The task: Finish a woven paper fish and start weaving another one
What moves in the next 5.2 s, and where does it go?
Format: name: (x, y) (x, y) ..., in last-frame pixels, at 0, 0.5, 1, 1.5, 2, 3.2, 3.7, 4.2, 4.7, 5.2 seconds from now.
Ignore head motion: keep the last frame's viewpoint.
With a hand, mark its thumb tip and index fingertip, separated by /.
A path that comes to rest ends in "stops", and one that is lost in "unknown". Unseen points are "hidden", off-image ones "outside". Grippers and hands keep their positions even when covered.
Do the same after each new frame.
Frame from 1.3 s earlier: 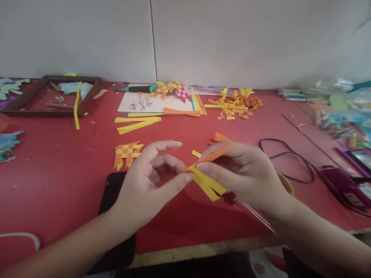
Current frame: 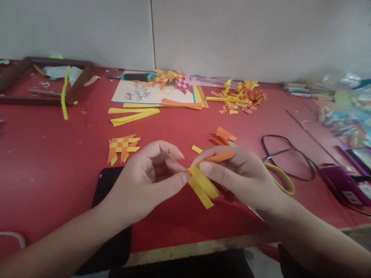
orange and yellow paper strip weave: (201, 178) (197, 175) (170, 165) (169, 160) stops
folded yellow paper strip: (198, 149) (198, 149) (198, 149) (196, 146) (195, 147) (189, 150) (188, 149) (189, 149) (190, 150) (180, 143)
left hand: (187, 174)/(181, 163) (174, 173)/(184, 170) (160, 178)/(171, 178) (160, 183)/(169, 169) (166, 183)/(169, 168) (180, 154)/(173, 156) (179, 152)/(175, 136) (177, 151)/(171, 144) (177, 151)/(172, 154) (170, 146)/(165, 147)
right hand: (196, 167)/(195, 174) (195, 177)/(189, 176) (216, 142)/(210, 145) (208, 144)/(203, 146) (195, 146)/(196, 146) (198, 149)/(199, 149) (198, 147)/(200, 142) (202, 147)/(201, 137) (206, 149)/(205, 141) (212, 147)/(211, 147)

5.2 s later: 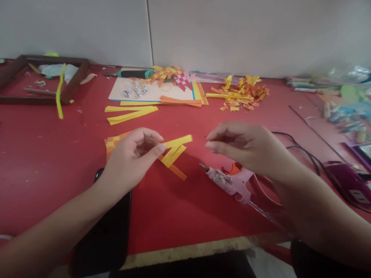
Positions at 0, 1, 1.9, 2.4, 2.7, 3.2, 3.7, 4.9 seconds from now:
folded yellow paper strip: (177, 141) (176, 136) (176, 141) (175, 141) (175, 142) (175, 142) (174, 135) (181, 149)
pink hot glue gun: (230, 182) (214, 164) (199, 156) (198, 155) (198, 155) (196, 155) hidden (223, 161)
left hand: (168, 145)/(163, 146) (158, 161)/(171, 144) (163, 161)/(173, 150) (161, 161)/(173, 151) (162, 161)/(174, 151) (163, 161)/(175, 152) (162, 155)/(170, 143) (168, 156)/(159, 146)
right hand: (212, 146)/(211, 145) (225, 167)/(226, 171) (213, 157)/(221, 159) (214, 156)/(219, 161) (215, 155)/(222, 162) (210, 156)/(219, 158) unknown

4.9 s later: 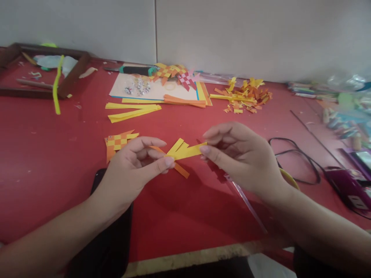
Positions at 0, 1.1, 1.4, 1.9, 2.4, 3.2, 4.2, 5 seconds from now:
folded yellow paper strip: (188, 152) (183, 158) (180, 162) (184, 160) (181, 156) stops
left hand: (174, 159)/(164, 147) (171, 160)/(170, 148) (173, 165)/(172, 155) (161, 153)/(163, 148) (158, 173)/(170, 168) (157, 170)/(169, 168) (162, 173)/(174, 167) (160, 177)/(174, 166)
right hand: (200, 148)/(204, 142) (199, 151)/(197, 149) (182, 164)/(176, 165) (186, 155)/(181, 160) (178, 158)/(174, 161) (180, 158)/(176, 160) (179, 157)/(175, 160) (181, 154)/(175, 157)

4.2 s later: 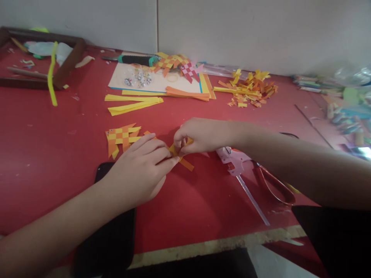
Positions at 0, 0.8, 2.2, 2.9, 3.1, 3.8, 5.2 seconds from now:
orange and yellow paper strip weave: (179, 154) (180, 154) (180, 149) (180, 147) (181, 147) (182, 148) (181, 158)
pink hot glue gun: (234, 158) (234, 158) (234, 158) (234, 158) (234, 158) (228, 156) (259, 129)
left hand: (165, 167)/(177, 161) (164, 171)/(178, 161) (164, 173)/(180, 161) (165, 173)/(180, 159) (166, 175)/(181, 161) (174, 168)/(182, 160) (177, 172)/(179, 157)
right hand: (182, 151)/(178, 154) (185, 148)/(178, 151) (191, 138)/(198, 142) (196, 168)/(185, 160) (203, 165)/(186, 157) (254, 156)/(232, 141) (184, 173)/(188, 176)

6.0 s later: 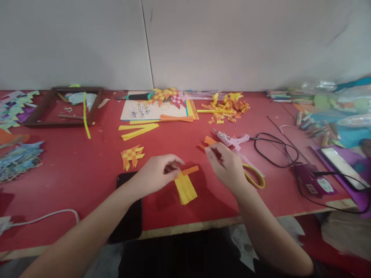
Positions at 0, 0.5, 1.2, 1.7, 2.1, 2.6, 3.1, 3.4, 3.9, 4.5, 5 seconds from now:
orange and yellow paper strip weave: (184, 184) (183, 176) stops
left hand: (178, 168)/(183, 165) (177, 178)/(178, 176) (172, 173)/(169, 174) (172, 174)/(168, 178) (173, 175)/(171, 176) (174, 175)/(172, 176) (174, 176)/(177, 169) (175, 176)/(176, 173) (174, 175)/(174, 174) (179, 184)/(175, 173) (176, 180)/(174, 174)
right hand: (208, 150)/(208, 155) (211, 146)/(210, 147) (183, 186)/(179, 174) (182, 169)/(181, 166) (187, 170)/(178, 169) (183, 169)/(180, 168) (182, 166)/(179, 168) (183, 167)/(178, 169) (183, 167)/(177, 164) (189, 173)/(178, 168) (184, 173)/(181, 173)

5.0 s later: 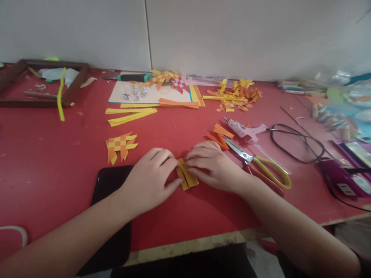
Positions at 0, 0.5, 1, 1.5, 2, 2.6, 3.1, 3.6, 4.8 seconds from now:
left hand: (179, 177)/(176, 170) (178, 172)/(176, 169) (175, 161)/(177, 160) (177, 160)/(181, 157) (170, 164)/(180, 147) (168, 161)/(173, 159) (171, 177)/(174, 175) (173, 180)/(180, 174) (175, 182)/(181, 176)
right hand: (189, 168)/(185, 168) (187, 171)/(185, 167) (185, 171)/(186, 170) (185, 167)/(184, 169) (183, 163)/(182, 166) (185, 168)/(177, 167) (184, 168)/(177, 167) (188, 167)/(181, 168) (189, 168)/(184, 169)

